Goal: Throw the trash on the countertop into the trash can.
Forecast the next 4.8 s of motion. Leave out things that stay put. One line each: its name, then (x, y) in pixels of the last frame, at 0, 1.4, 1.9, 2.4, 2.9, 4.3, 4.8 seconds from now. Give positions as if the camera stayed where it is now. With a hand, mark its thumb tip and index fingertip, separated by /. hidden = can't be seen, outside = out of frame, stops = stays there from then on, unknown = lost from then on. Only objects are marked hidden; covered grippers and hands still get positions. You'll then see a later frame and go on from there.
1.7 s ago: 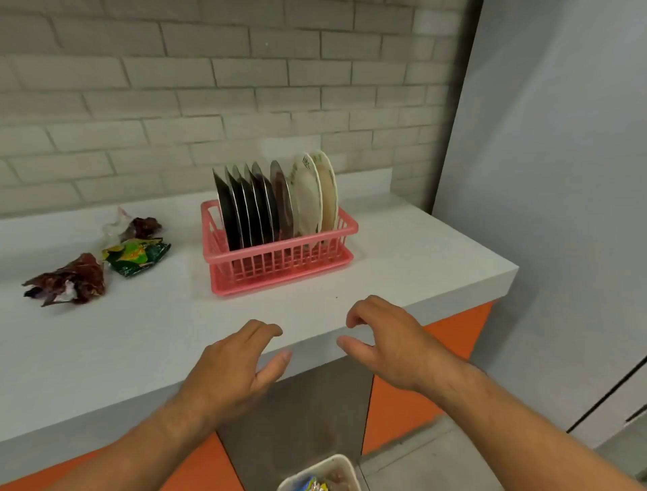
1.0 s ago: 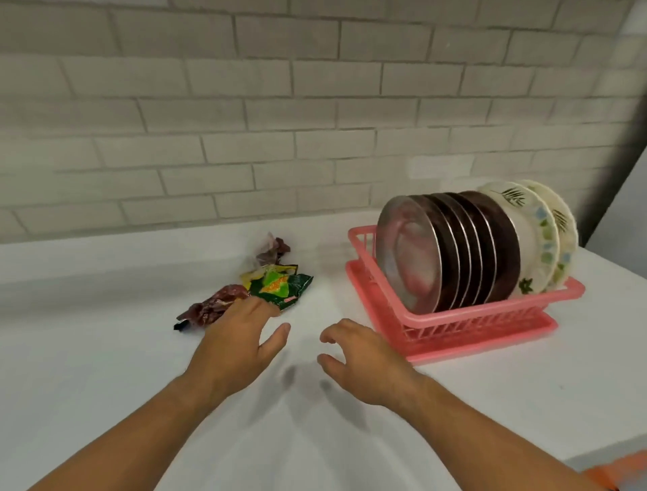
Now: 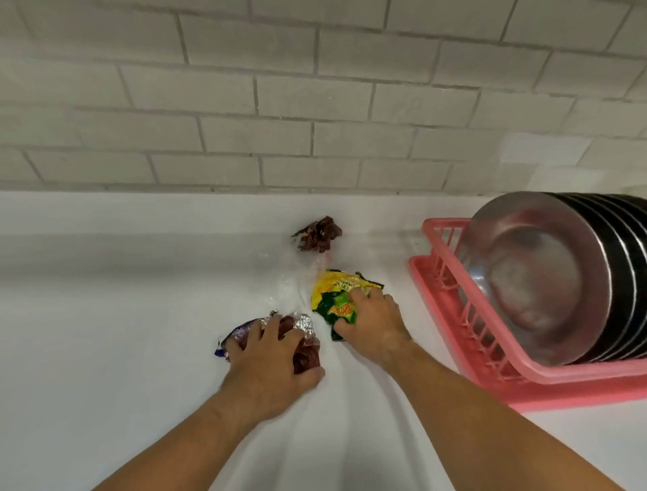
maroon foil snack wrapper: (278, 336) outside outside outside outside outside outside
green and yellow snack wrapper: (342, 296) outside outside outside outside outside hidden
left hand: (322, 366)/(306, 327) outside outside outside outside outside unknown
right hand: (338, 318)/(351, 296) outside outside outside outside outside outside

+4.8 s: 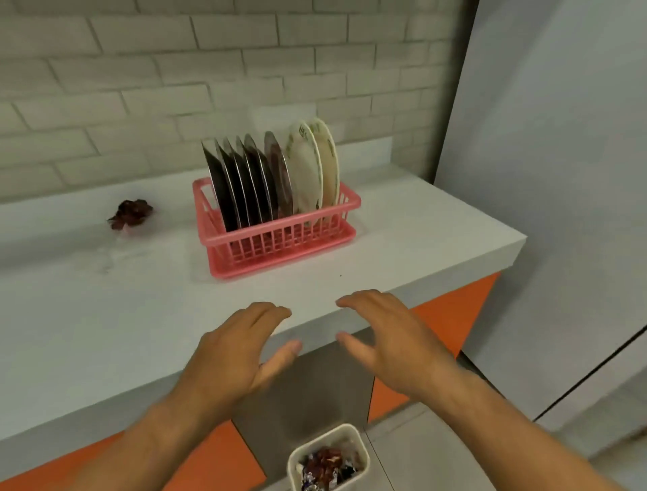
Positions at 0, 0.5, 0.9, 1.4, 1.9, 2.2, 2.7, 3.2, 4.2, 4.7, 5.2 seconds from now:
small crumpled brown wrapper: (131, 214) (131, 214) (131, 214) (131, 214) (116, 214) (138, 234) (162, 277) (208, 310) (328, 395) (344, 436) hidden
clear plastic wrapper: (116, 251) (116, 251) (116, 251) (116, 251) (109, 256) (105, 259) hidden hidden hidden hidden hidden
left hand: (297, 342)/(292, 313) (221, 264)/(231, 235) (88, 231)/(109, 215) (119, 256)/(122, 233) (112, 254)/(105, 280) (103, 263)/(104, 269) (85, 272)/(106, 254) (129, 248)/(99, 276) (294, 376)/(272, 395) (318, 440)/(303, 449) (318, 473)/(322, 458)
right hand: (338, 333)/(332, 296) (275, 253)/(270, 220) (123, 215)/(134, 203) (105, 219)/(118, 211) (96, 218)/(116, 207) (129, 225)/(137, 214) (156, 271)/(148, 255) (170, 313)/(170, 312) (319, 378)/(316, 382) (333, 434)/(338, 435) (331, 459)/(332, 446)

